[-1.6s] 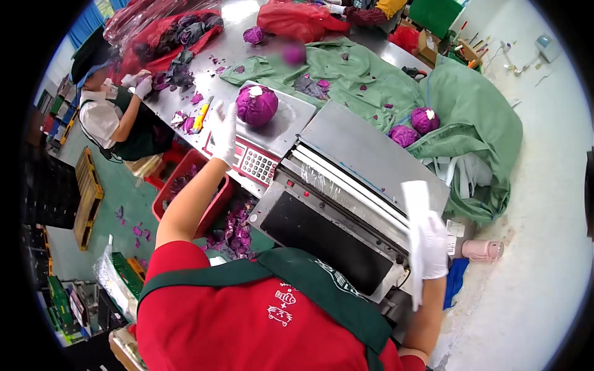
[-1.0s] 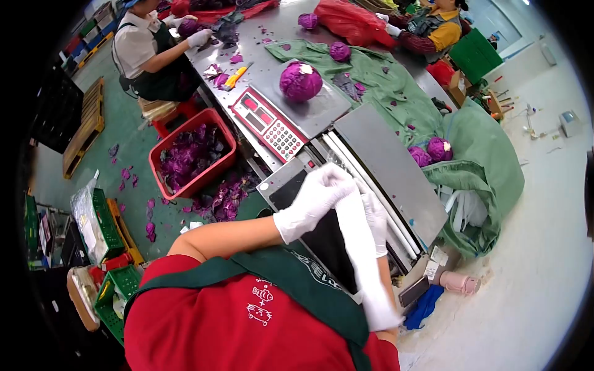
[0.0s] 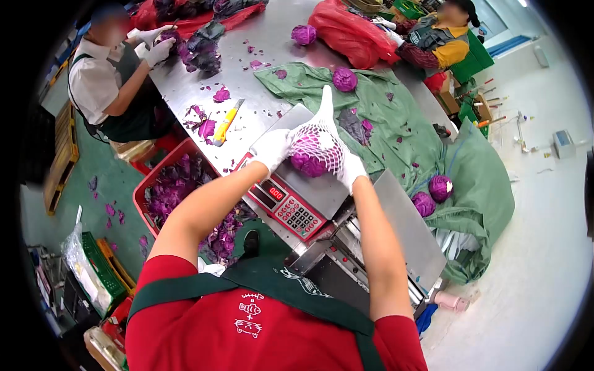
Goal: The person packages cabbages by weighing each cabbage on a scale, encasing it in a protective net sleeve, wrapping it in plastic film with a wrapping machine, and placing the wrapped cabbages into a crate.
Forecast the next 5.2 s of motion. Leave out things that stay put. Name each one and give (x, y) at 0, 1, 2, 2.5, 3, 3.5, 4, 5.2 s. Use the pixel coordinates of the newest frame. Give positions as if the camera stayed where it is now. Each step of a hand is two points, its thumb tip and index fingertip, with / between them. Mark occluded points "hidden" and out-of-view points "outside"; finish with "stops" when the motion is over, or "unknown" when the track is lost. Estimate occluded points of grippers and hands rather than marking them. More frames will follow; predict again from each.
purple cabbage: (313, 154) (343, 297) (416, 255) (418, 253) (423, 252) (424, 254) (424, 254) (372, 314)
white foam net sleeve: (316, 139) (340, 292) (415, 250) (420, 247) (424, 249) (425, 253) (425, 253) (373, 315)
clear plastic film piece: hidden hidden hidden hidden hidden (396, 277) (447, 263) (375, 317)
left hand: (292, 133)/(287, 138) (350, 269)/(367, 275) (427, 268)/(442, 248) (437, 261)/(453, 243) (412, 282)/(431, 281) (371, 252)/(385, 257) (419, 273)/(456, 241) (357, 298)/(352, 306)
right hand: (341, 144)/(334, 143) (377, 304)/(371, 290) (446, 255)/(441, 245) (444, 245)/(444, 239) (441, 281)/(449, 270) (414, 299)/(414, 295) (465, 267)/(468, 262) (390, 335)/(381, 336)

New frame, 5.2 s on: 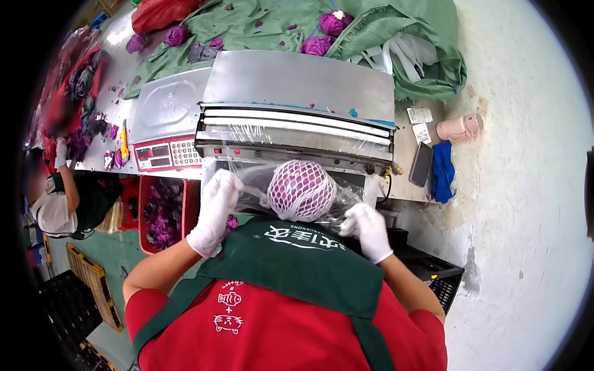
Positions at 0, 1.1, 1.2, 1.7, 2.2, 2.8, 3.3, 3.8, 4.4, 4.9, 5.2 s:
purple cabbage: (302, 190) (255, 255) (234, 253) (386, 344) (364, 342) hidden hidden hidden hidden hidden hidden
white foam net sleeve: (302, 190) (254, 257) (235, 253) (386, 345) (365, 342) hidden hidden hidden hidden hidden hidden
purple cabbage: (317, 46) (317, 46) (317, 46) (317, 46) (317, 46) (317, 46) (315, 48) (243, 18) (159, 91) stops
white foam net sleeve: hidden hidden hidden hidden hidden hidden hidden (421, 54) (376, 134) (304, 154) (338, 159)
clear plastic film piece: (297, 192) (253, 251) (238, 254) (388, 349) (366, 343) hidden hidden hidden hidden hidden hidden
left hand: (230, 180)/(236, 193) (271, 216)/(276, 218) (269, 211)/(279, 210) (386, 291)/(391, 284) (358, 275)/(363, 269) (306, 36)/(301, 28) (334, 38)/(321, 37) (250, 0)/(244, 8) (175, 103)/(151, 75) (250, 112)/(240, 88) (280, 145)/(259, 116)
right hand: (360, 207)/(350, 214) (259, 228)/(252, 212) (274, 224)/(270, 208) (408, 344)/(408, 338) (374, 331)/(377, 332) (435, 245)/(438, 242) (432, 96)/(429, 93) (424, 60)/(423, 52) (378, 110)/(366, 110) (290, 128)/(304, 128) (330, 122)/(329, 132)

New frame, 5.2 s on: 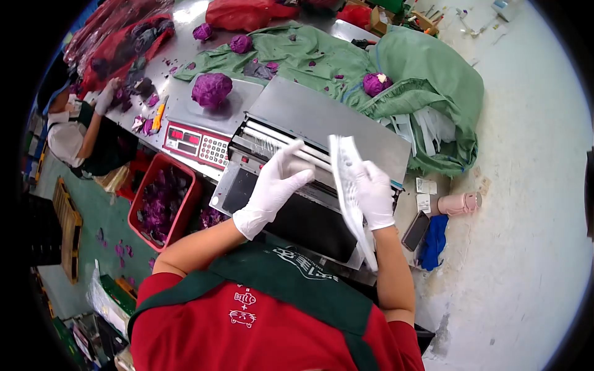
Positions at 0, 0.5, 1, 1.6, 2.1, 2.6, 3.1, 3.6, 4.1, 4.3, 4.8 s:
purple cabbage: (212, 90) (212, 90) (212, 90) (211, 105) (190, 169) (284, 182) (359, 145) (337, 130) (342, 132) stops
white foam net sleeve: (350, 197) (288, 212) (217, 117) (206, 104) (191, 182) (287, 184) (353, 142) (338, 133) (342, 134) stops
left hand: (309, 169)/(298, 141) (269, 145)/(272, 138) (193, 118)/(199, 119) (192, 102)/(197, 98) (189, 127)/(216, 142) (251, 134)/(276, 135) (259, 86)/(267, 84) (340, 103)/(343, 104) (327, 109)/(329, 98) (259, 128)/(280, 119) (293, 135)/(292, 138)
right hand: (352, 164)/(348, 172) (275, 147)/(275, 134) (233, 93)/(232, 99) (220, 82)/(215, 83) (179, 159)/(178, 153) (327, 162)/(314, 151) (380, 144)/(360, 128) (362, 115)/(363, 108) (375, 135)/(374, 128) (392, 187)/(393, 165) (390, 190)/(388, 189)

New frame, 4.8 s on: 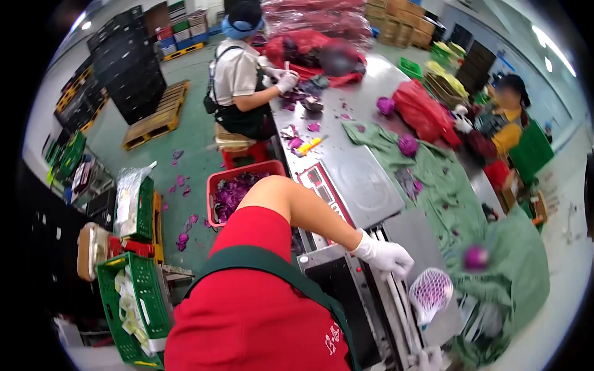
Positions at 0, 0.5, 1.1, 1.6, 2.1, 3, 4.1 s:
purple cabbage: (432, 290) (443, 286) (357, 336) (354, 334) (327, 344) (329, 341) outside
white foam net sleeve: (431, 293) (443, 286) (357, 336) (354, 334) (327, 344) (328, 341) outside
clear plastic film piece: (399, 311) (438, 287) (364, 317) (354, 327) (324, 339) (328, 341) outside
left hand: (404, 275)/(402, 275) (426, 295)/(454, 270) (382, 331)/(376, 344) (334, 303)/(329, 302) (308, 312)/(304, 316) (347, 334)/(348, 332) outside
right hand: (425, 353)/(424, 352) (441, 281)/(449, 271) (369, 332)/(374, 323) (361, 328)/(363, 319) (360, 328)/(360, 319) (342, 318)/(340, 310) outside

